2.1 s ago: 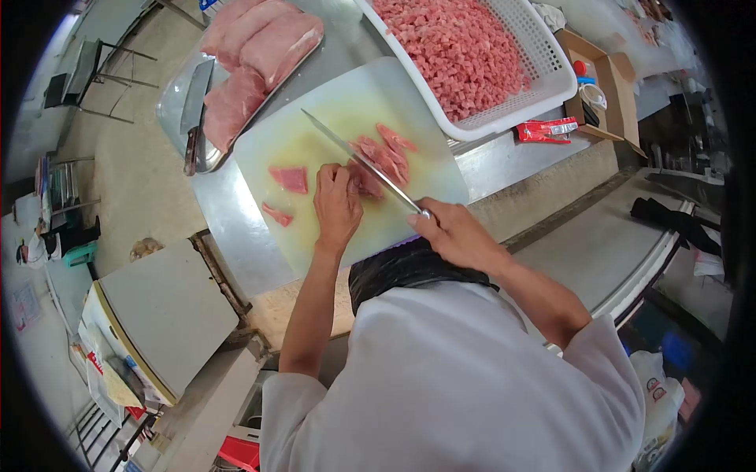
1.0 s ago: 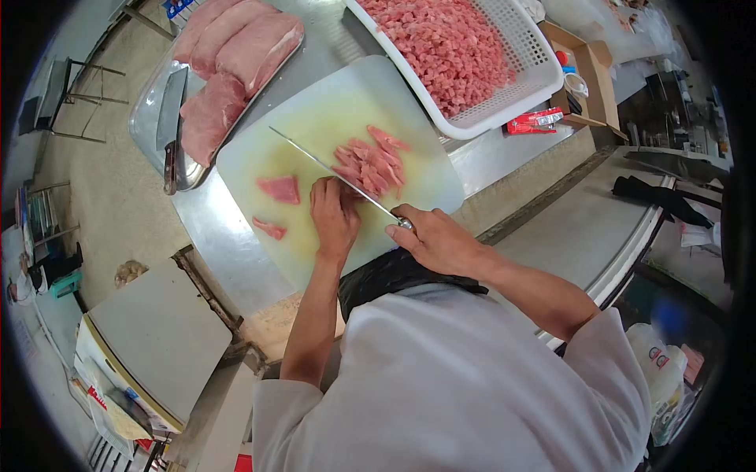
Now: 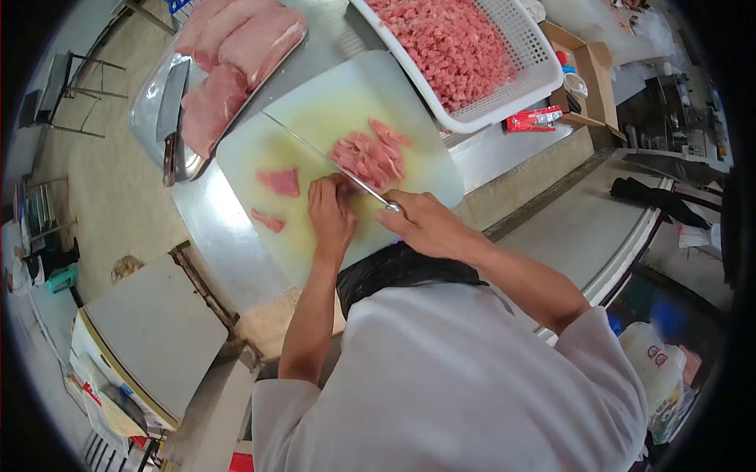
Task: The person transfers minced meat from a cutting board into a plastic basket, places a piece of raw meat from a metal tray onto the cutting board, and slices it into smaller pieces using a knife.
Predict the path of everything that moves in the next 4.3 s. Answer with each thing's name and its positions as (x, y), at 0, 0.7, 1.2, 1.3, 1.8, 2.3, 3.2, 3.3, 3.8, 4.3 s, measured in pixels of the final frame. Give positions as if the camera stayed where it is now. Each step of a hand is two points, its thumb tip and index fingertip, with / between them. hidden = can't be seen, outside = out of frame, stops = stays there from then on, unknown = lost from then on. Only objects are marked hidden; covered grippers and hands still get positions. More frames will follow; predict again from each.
cleaver with light wooden handle: (333, 164) (328, 147) (345, 167) (343, 169) (315, 169) (313, 179) (309, 184) (300, 179) (308, 166) (325, 177)
flat wedge of raw meat: (281, 181) (281, 181) (324, 189) (340, 191) (338, 193) (332, 201) (328, 208) (328, 209) hidden hidden
small strip of raw meat: (268, 219) (268, 219) (268, 219) (268, 219) (268, 219) (268, 219) (268, 219) (268, 219) (268, 219) (313, 195)
left hand: (341, 190)/(341, 183) (343, 185)/(342, 180) (315, 188)/(312, 175) (330, 191)/(330, 179) (325, 199)/(323, 190) (320, 205)/(323, 190) (322, 207)/(326, 198) (321, 208)/(324, 200) (313, 211)/(313, 201) (317, 206)/(317, 201)
right hand: (378, 214)/(385, 205) (370, 188)/(373, 189) (390, 217)/(395, 218) (394, 219)/(400, 216) (363, 213)/(369, 202) (362, 221)/(370, 212) (350, 229)/(356, 217) (343, 224)/(351, 211) (351, 214)/(362, 214) (380, 219)/(388, 212)

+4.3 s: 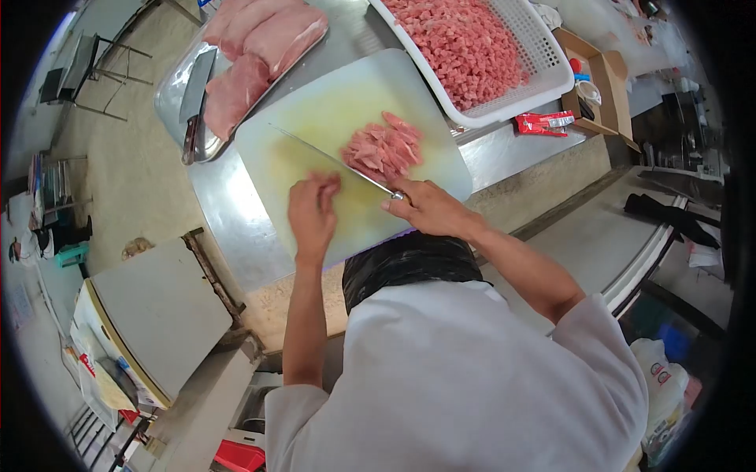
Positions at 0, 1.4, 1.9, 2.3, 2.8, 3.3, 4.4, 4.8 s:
cleaver with light wooden handle: (335, 162) (303, 163) (317, 189) (315, 183) (328, 186) (390, 212) (353, 166) (400, 130)
pile of cut raw meat: (384, 147) (384, 147) (384, 147) (384, 147) (384, 147) (384, 147) (326, 154) (337, 167)
left hand: (327, 191)/(327, 186) (316, 194)/(316, 185) (319, 201)/(319, 192) (320, 200)/(319, 191) (280, 207)/(274, 211) (295, 163)/(292, 159) (342, 146)/(318, 120) (356, 175)/(331, 138)
right hand: (385, 206)/(394, 201) (346, 195)/(362, 203) (367, 230)/(382, 227) (369, 223)/(381, 217) (397, 239)/(403, 224) (458, 249)/(459, 232) (329, 239)/(329, 231) (425, 188)/(426, 189)

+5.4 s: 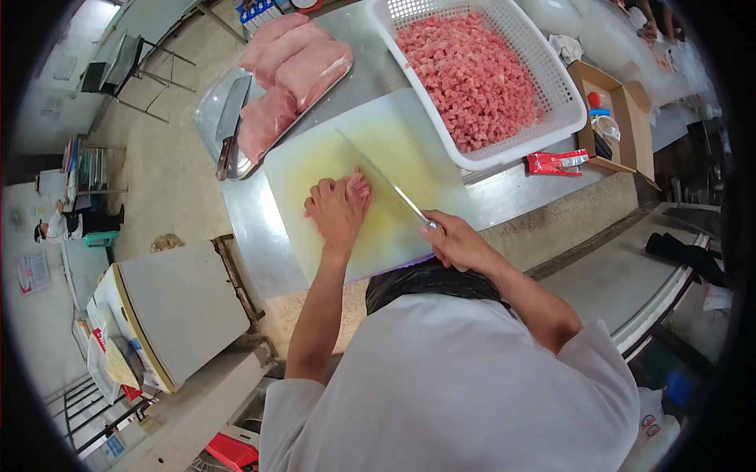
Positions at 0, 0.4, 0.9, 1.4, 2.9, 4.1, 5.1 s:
cleaver with light wooden handle: (385, 178) (389, 192) (361, 177) (342, 163) (351, 183) (351, 202) (346, 201)
left hand: (352, 184)/(347, 178) (353, 186)/(346, 179) (355, 190)/(347, 179) (355, 189)/(346, 180) (347, 210)/(324, 189) (324, 200)/(322, 190) (333, 200)/(327, 193)
right hand: (420, 228)/(420, 220) (432, 235)/(432, 233) (397, 216)/(407, 228) (372, 204)/(383, 220) (393, 222)/(404, 231) (399, 240)/(405, 230) (376, 235)/(383, 229)

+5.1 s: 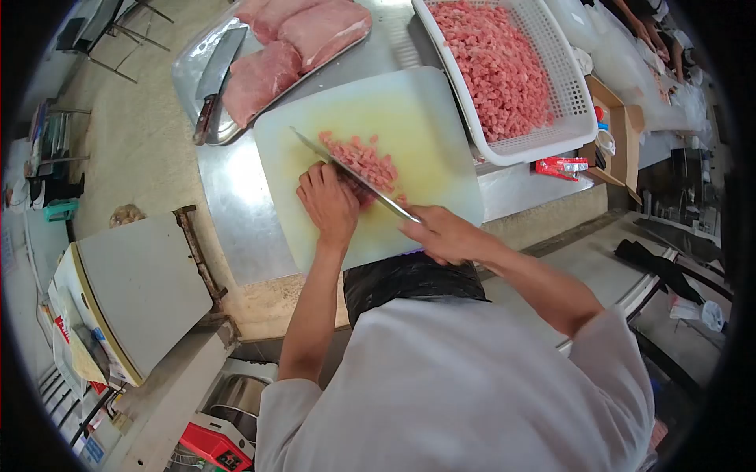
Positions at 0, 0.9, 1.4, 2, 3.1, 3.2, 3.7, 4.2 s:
cleaver with light wooden handle: (360, 181) (352, 183) (353, 181) (344, 179) (328, 181) (309, 170) (311, 180) (337, 206)
left hand: (338, 177)/(331, 168) (328, 179)/(324, 173) (354, 204)/(326, 173) (335, 181)/(331, 172) (322, 179)/(318, 176) (321, 183)/(318, 179) (318, 191)/(314, 188) (317, 194)/(311, 190)
right hand: (397, 223)/(397, 215) (400, 226)/(414, 235) (395, 232)/(403, 241) (381, 233)/(386, 236) (368, 237)/(383, 245) (344, 216)/(357, 221) (352, 224)/(367, 231) (384, 259)/(398, 258)

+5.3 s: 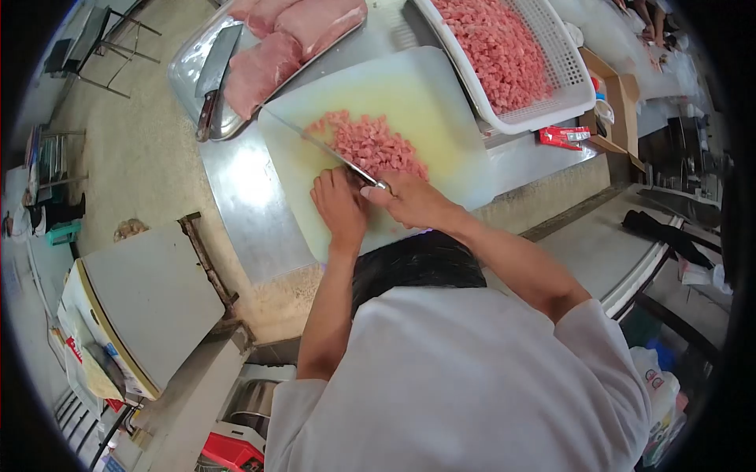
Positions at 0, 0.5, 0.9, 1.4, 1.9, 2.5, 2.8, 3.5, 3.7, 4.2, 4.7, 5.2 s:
cleaver with light wooden handle: (327, 150) (328, 160) (312, 161) (312, 175) (307, 178) (383, 198) (463, 171) (433, 146) (423, 145) (482, 137) (530, 137) (387, 158)
pile of cut raw meat: (372, 147) (372, 151) (372, 154) (372, 154) (372, 154) (376, 145) (386, 159) (378, 158) (377, 155) (425, 121) (385, 147) (373, 178)
left hand: (353, 185)/(347, 177) (350, 190)/(344, 181) (345, 197)/(341, 187) (338, 209)/(337, 200) (336, 215)/(335, 207) (386, 155)/(369, 116) (377, 142)/(366, 112) (428, 167)/(405, 135) (421, 152)/(401, 128) (488, 126)/(485, 100) (457, 59)/(453, 54) (341, 174)/(322, 145)
right hand: (367, 193)/(384, 202) (369, 204)/(382, 206) (357, 207)/(371, 208) (359, 214)/(376, 222) (349, 219)/(362, 224) (450, 243)/(451, 228) (488, 252)/(497, 226) (456, 208)/(443, 199) (444, 207)/(436, 206) (501, 219)/(483, 221) (536, 234)/(530, 211) (441, 221)/(433, 193)

